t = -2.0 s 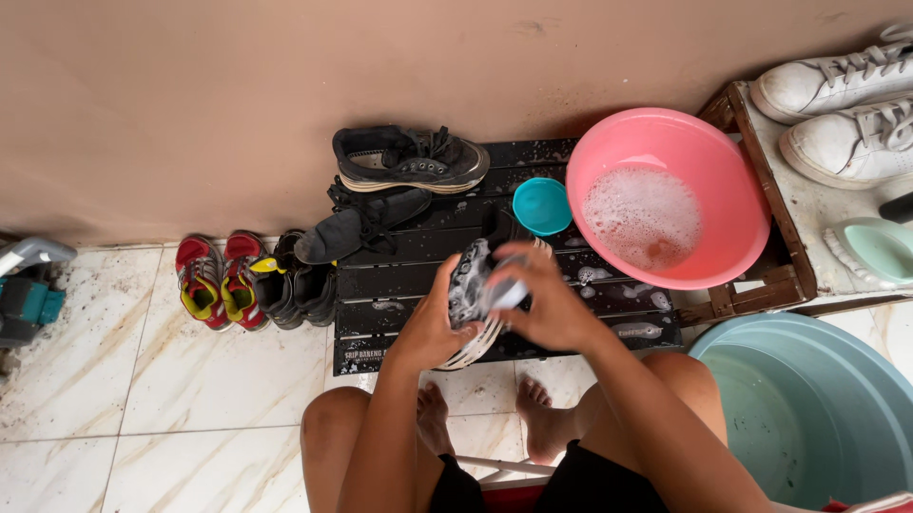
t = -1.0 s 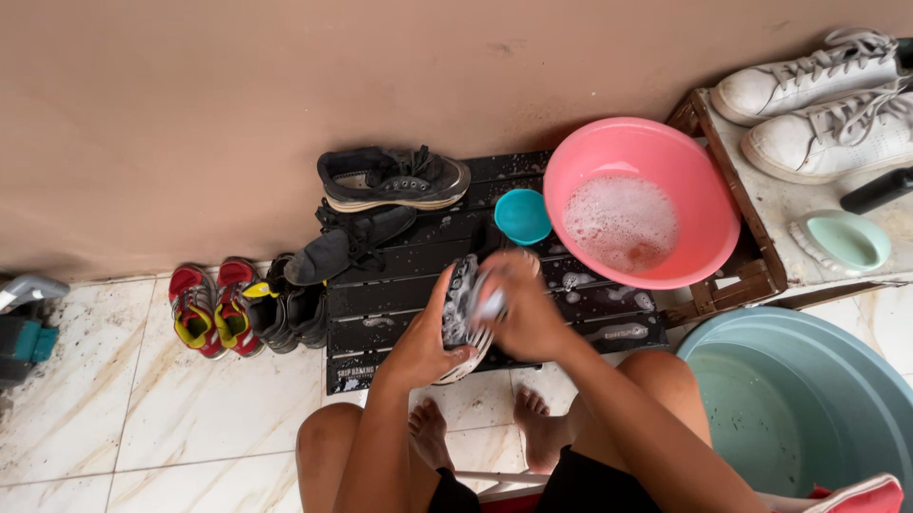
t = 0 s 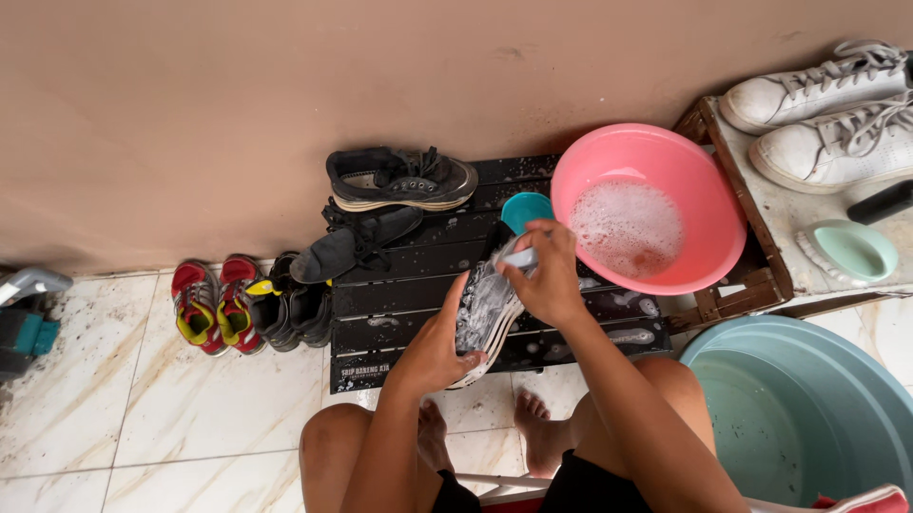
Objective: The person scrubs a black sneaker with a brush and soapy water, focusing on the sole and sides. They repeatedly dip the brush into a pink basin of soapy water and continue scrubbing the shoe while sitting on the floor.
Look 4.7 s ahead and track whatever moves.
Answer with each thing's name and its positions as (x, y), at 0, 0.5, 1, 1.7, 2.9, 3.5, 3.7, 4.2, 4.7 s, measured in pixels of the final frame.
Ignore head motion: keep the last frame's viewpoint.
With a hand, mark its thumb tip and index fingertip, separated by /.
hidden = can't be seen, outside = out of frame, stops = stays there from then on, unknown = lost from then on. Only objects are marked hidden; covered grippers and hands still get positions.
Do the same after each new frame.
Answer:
pale blue scrub brush: (516, 258) (501, 274) (483, 310) (505, 271) (483, 310) (503, 283) (513, 275) (497, 265) (485, 285)
left hand: (483, 361)/(467, 273) (483, 362)/(468, 276) (488, 357)/(470, 272) (489, 352)/(474, 274) (474, 340)/(461, 269) (496, 348)/(453, 290) (499, 375)/(451, 293) (482, 362)/(443, 284) (484, 361)/(451, 295)
right hand: (504, 271)/(519, 257) (486, 288)/(503, 259) (472, 329)/(479, 308) (492, 283)/(511, 267) (468, 333)/(477, 314) (486, 299)/(503, 283) (495, 282)/(511, 264) (482, 275)/(492, 256) (483, 308)/(491, 270)

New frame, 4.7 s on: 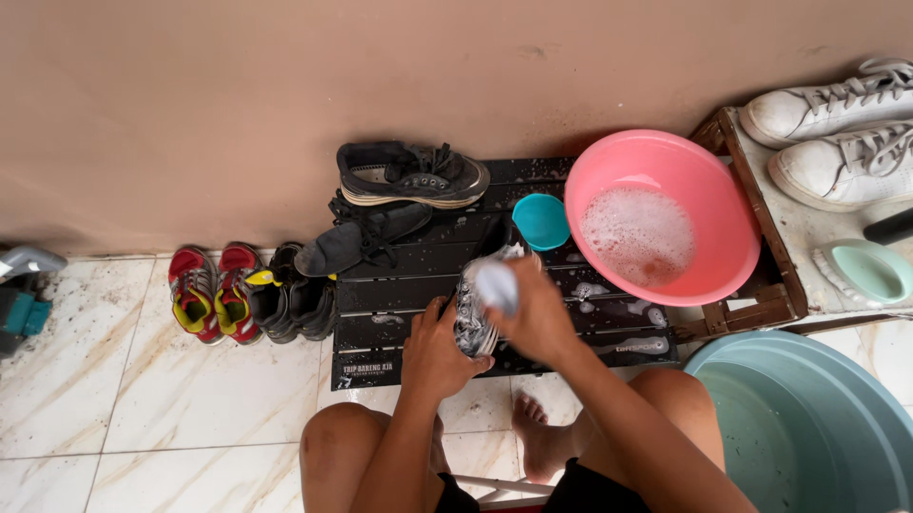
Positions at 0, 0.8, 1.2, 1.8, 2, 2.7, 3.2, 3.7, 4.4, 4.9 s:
soapy black sneaker: (482, 299) (485, 297) (495, 283) (480, 283) (486, 277) (478, 277) (476, 278) (489, 271) (480, 284) (482, 283)
pale blue scrub brush: (495, 286) (500, 282) (483, 321) (504, 285) (490, 309) (522, 259) (499, 281) (482, 299) (504, 259) (505, 263)
left hand: (490, 363)/(459, 294) (491, 362)/(461, 293) (484, 362)/(461, 293) (486, 348)/(448, 294) (485, 349)/(446, 294) (480, 341)/(441, 272) (476, 339)/(440, 270) (479, 347)/(457, 271) (485, 342)/(450, 293) (487, 344)/(453, 303)
right hand: (491, 309)/(502, 271) (496, 301)/(485, 261) (490, 343)/(455, 307) (504, 304)/(491, 266) (489, 333)/(468, 288) (514, 279)/(518, 233) (495, 302)/(489, 266) (477, 324)/(458, 284) (495, 279)/(499, 238) (500, 281)/(494, 237)

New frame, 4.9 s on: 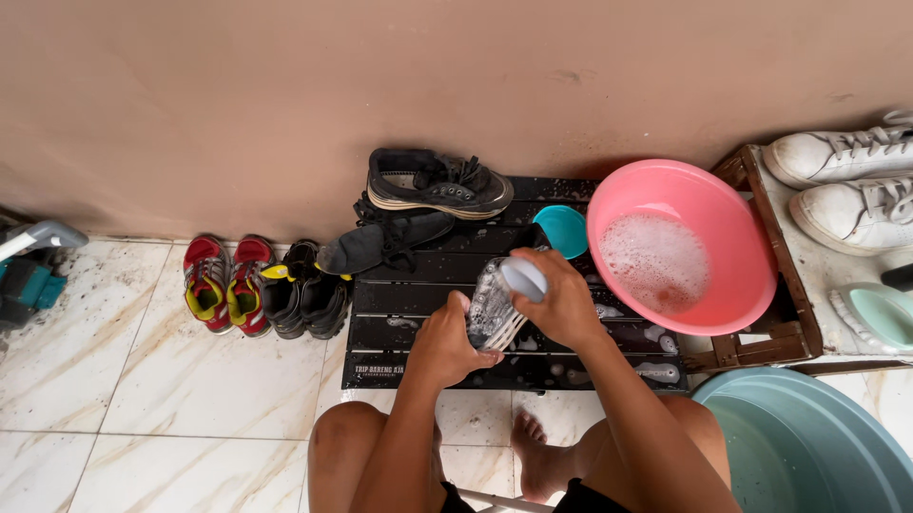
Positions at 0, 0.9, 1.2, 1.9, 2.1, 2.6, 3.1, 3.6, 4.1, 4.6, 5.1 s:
soapy black sneaker: (498, 296) (515, 289) (516, 285) (503, 287) (500, 283) (504, 281) (502, 276) (501, 283) (506, 278) (501, 286) (505, 291)
pale blue scrub brush: (524, 278) (502, 290) (498, 301) (547, 265) (521, 296) (518, 306) (502, 308) (511, 298) (491, 331) (508, 297) (542, 269)
left hand: (498, 357)/(467, 314) (496, 354)/(469, 300) (500, 357)/(472, 293) (502, 344)/(463, 275) (494, 340)/(456, 276) (496, 343)/(462, 275) (496, 336)/(456, 279) (494, 352)/(463, 272) (494, 358)/(460, 279) (504, 361)/(467, 280) (500, 360)/(475, 281)
right hand: (516, 296)/(514, 252) (495, 307)/(489, 265) (488, 323)/(478, 278) (535, 282)/(546, 241) (509, 317)/(508, 280) (508, 330)/(503, 291) (489, 335)/(486, 286) (502, 316)/(497, 277) (481, 355)/(472, 310) (498, 318)/(496, 279) (528, 286)/(533, 245)

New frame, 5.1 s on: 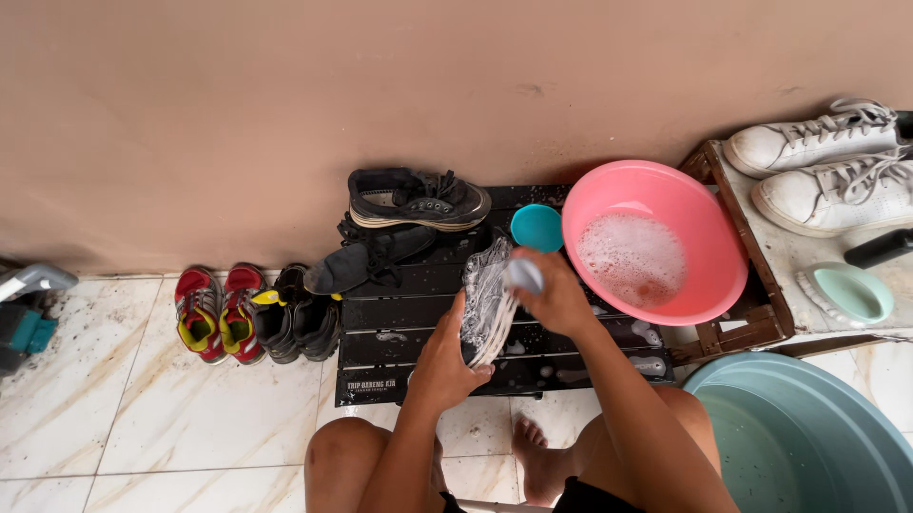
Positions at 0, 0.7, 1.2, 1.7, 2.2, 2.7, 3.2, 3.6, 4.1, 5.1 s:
pale blue scrub brush: (524, 275) (494, 296) (516, 260) (519, 272) (509, 289) (493, 320) (617, 249) (620, 249) (494, 303) (497, 316)
left hand: (489, 367)/(459, 292) (491, 370)/(459, 291) (489, 370)/(472, 289) (481, 362)/(450, 285) (481, 361)/(445, 284) (480, 361)/(443, 285) (493, 370)/(453, 291) (479, 377)/(454, 298) (471, 367)/(443, 296) (470, 366)/(456, 293)
right hand: (512, 293)/(513, 252) (484, 325)/(488, 281) (500, 277)/(519, 244) (509, 292)/(522, 260) (503, 313)/(508, 285) (489, 352)/(485, 319) (602, 264)/(622, 236) (611, 261)/(620, 245) (498, 319)/(476, 288) (479, 337)/(487, 293)

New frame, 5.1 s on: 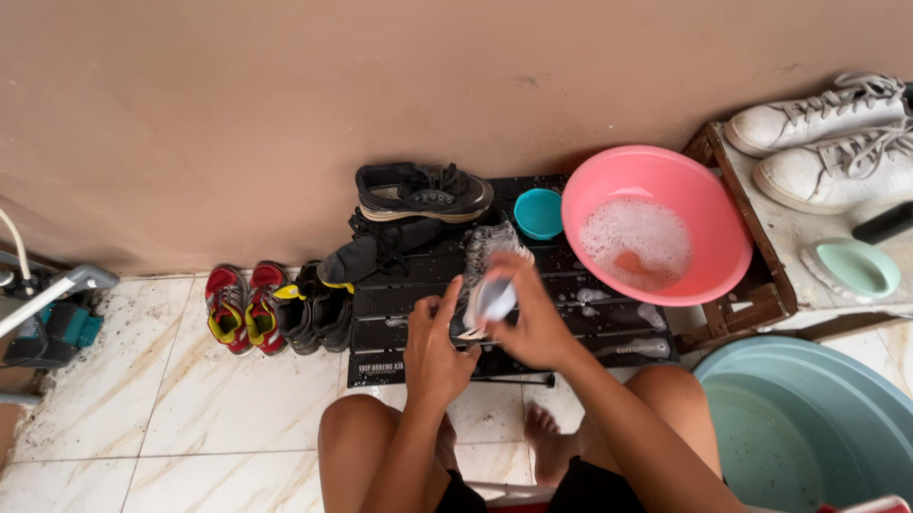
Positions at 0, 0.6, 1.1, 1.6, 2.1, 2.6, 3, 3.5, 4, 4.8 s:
pale blue scrub brush: (495, 299) (507, 292) (496, 318) (496, 316) (516, 286) (524, 280) (503, 311) (512, 290) (520, 280) (513, 286)
left hand: (473, 349)/(457, 279) (492, 359)/(475, 293) (494, 341)/(471, 286) (489, 325)/(474, 282) (495, 348)/(477, 283) (489, 346)/(468, 281) (491, 342)/(473, 286) (495, 350)/(476, 286) stops
right hand: (479, 320)/(485, 277) (492, 307)/(518, 265) (485, 341)/(495, 291) (477, 340)/(491, 295) (498, 302)/(512, 271) (506, 290)/(519, 265) (502, 339)/(496, 292) (502, 309)/(508, 276) (501, 287)/(516, 264) (498, 298)/(508, 275)

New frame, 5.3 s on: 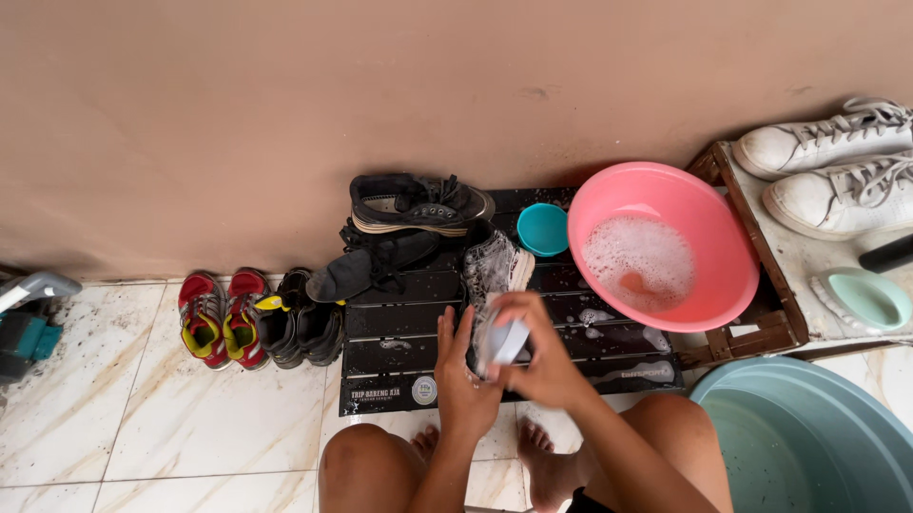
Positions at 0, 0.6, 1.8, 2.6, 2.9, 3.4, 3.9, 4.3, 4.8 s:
soapy black sneaker: (495, 288) (493, 290) (498, 288) (497, 292) (488, 298) (478, 310) (470, 318) (482, 304) (486, 295)
pale blue scrub brush: (504, 341) (522, 320) (513, 326) (536, 305) (588, 254) (625, 241) (514, 309) (508, 316) (515, 308)
left hand: (505, 363)/(469, 309) (498, 375)/(470, 308) (496, 373)/(477, 310) (483, 357)/(462, 324) (498, 344)/(409, 310) (468, 327)/(415, 301) (503, 347)/(451, 272) (525, 321)/(486, 265) (522, 303)/(496, 260)
right hand: (489, 369)/(493, 327) (506, 341)/(518, 309) (501, 346)/(506, 302) (524, 307)/(532, 287) (569, 259)/(593, 238) (597, 254)/(629, 230) (485, 349)/(520, 276) (479, 355)/(491, 308) (490, 348)/(499, 313)

